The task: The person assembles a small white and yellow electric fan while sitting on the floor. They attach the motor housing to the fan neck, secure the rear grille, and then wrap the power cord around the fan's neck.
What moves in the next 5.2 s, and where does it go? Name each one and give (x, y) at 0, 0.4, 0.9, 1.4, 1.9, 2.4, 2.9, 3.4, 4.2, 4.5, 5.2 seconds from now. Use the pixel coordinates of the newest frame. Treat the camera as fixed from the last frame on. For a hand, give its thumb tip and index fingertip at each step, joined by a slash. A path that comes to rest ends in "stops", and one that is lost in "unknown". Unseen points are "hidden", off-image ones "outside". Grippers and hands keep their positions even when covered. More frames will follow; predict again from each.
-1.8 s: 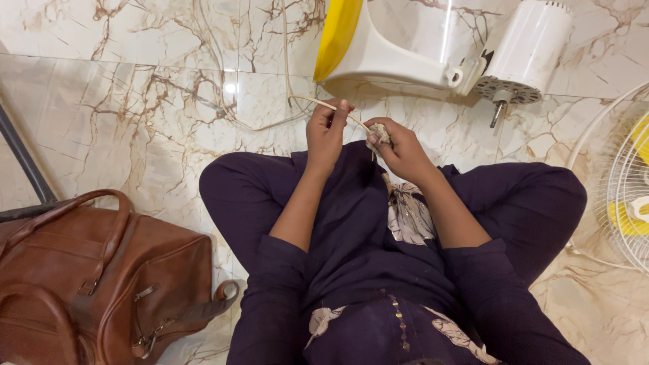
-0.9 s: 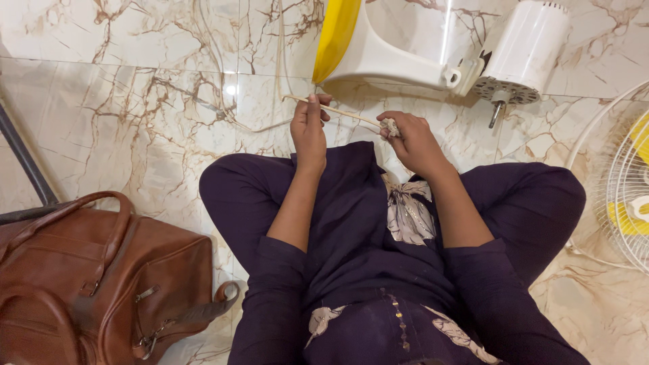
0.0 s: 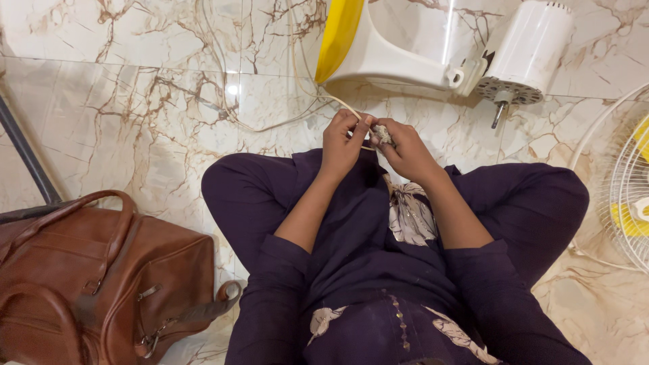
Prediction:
white power cord: (340, 101) (338, 101) (326, 101) (333, 103) (331, 103) (339, 110) (351, 109) (345, 103) (346, 110) (346, 110) (343, 117)
small crumpled cloth: (381, 134) (380, 135) (382, 140) (377, 144) (383, 134) (387, 133) (399, 125) (408, 121) (397, 131) (396, 131) (387, 139)
left hand: (369, 118)/(372, 119) (364, 118)/(367, 116) (340, 105)/(349, 109) (347, 108)/(354, 113) (353, 111)/(354, 113) (331, 102)/(332, 105) (344, 107)/(339, 110) (403, 161)/(396, 145) (380, 183)/(379, 184) (380, 184)/(380, 184) (394, 175)/(393, 175)
right hand: (375, 140)/(373, 124) (374, 140)/(371, 127) (380, 146)/(372, 135) (370, 149)/(367, 136) (372, 139)/(371, 130) (382, 140)/(378, 125) (388, 128)/(388, 117) (397, 120)/(397, 112) (384, 133)/(383, 120) (383, 132)/(380, 122) (378, 146)/(375, 133)

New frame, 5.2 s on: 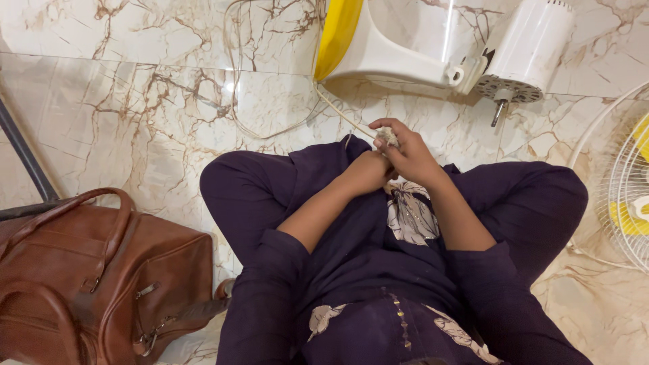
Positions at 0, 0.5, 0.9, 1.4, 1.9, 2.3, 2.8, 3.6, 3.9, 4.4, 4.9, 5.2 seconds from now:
small crumpled cloth: (386, 137) (394, 134) (385, 140) (395, 131) (395, 130) (389, 137) (387, 136) (393, 130) (401, 126) (400, 131) (399, 140) (394, 143)
left hand: (393, 173)/(392, 174) (397, 167)/(398, 160) (388, 185)/(387, 183) (398, 163)/(397, 160) (397, 161)/(398, 153) (399, 177)/(401, 168) (398, 178)/(398, 171) (400, 170)/(397, 161) (389, 145)/(387, 125) (395, 147)/(402, 120) (397, 155)/(397, 127) (396, 158)/(391, 132)
right hand: (377, 144)/(375, 131) (381, 137)/(379, 125) (372, 144)/(369, 130) (382, 134)/(381, 120) (384, 133)/(381, 117) (378, 142)/(374, 126) (376, 142)/(373, 127) (384, 137)/(382, 119) (393, 126)/(396, 105) (407, 127)/(392, 106) (403, 124)/(400, 114) (400, 130)/(402, 116)

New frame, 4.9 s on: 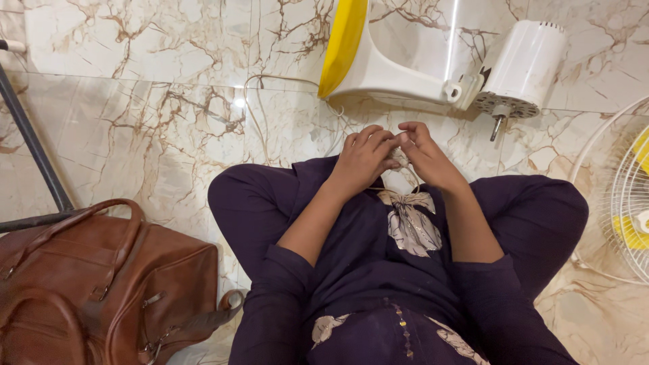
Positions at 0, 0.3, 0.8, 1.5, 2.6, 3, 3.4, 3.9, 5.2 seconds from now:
white power cord: (342, 118) (340, 122) (338, 127) (418, 149) (390, 152) (410, 141) (406, 143) (390, 153) (432, 137)
small crumpled cloth: (399, 152) (394, 154) (396, 155) (391, 159) (385, 155) (386, 154) (388, 153) (385, 156) (386, 150)
left hand: (397, 166)/(396, 140) (396, 169)/(391, 144) (394, 163)/(388, 149) (392, 167)/(385, 154) (384, 162)/(381, 150) (383, 162)/(380, 148) (382, 162)/(380, 149) (382, 162)/(380, 152) (381, 159)/(379, 147)
right hand: (403, 136)/(399, 127) (399, 142)/(402, 129) (401, 139)/(403, 156) (453, 115)/(466, 144) (392, 151)/(402, 152) (436, 129)/(441, 136) (421, 139)/(422, 133) (390, 152)/(394, 152) (499, 114)/(505, 122)

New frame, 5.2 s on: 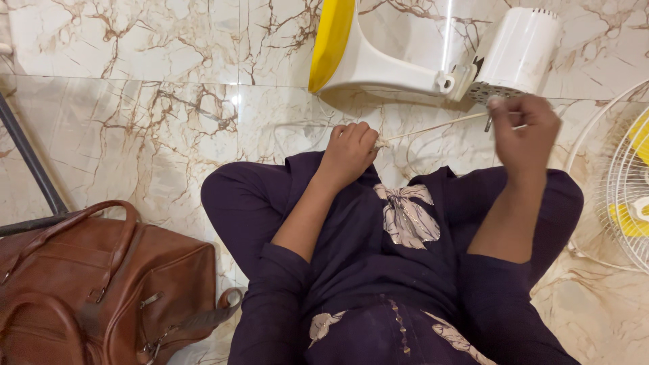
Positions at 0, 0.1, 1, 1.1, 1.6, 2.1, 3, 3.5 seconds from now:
white power cord: (426, 129) (427, 130) (417, 129) (421, 128) (393, 146) (393, 140) (403, 135) (405, 135)
left hand: (375, 152)/(373, 140) (375, 151)/(373, 139) (374, 149)/(374, 136) (374, 147)/(374, 136) (378, 152)/(380, 140) (373, 148)/(377, 136) (369, 140)/(372, 132) (367, 138)/(371, 130)
right hand: (494, 103)/(500, 111) (494, 105)/(504, 114) (456, 121)/(465, 125) (469, 120)/(478, 125) (397, 145)/(403, 143) (402, 142)/(409, 144) (426, 132)/(431, 133) (433, 130)/(436, 131)

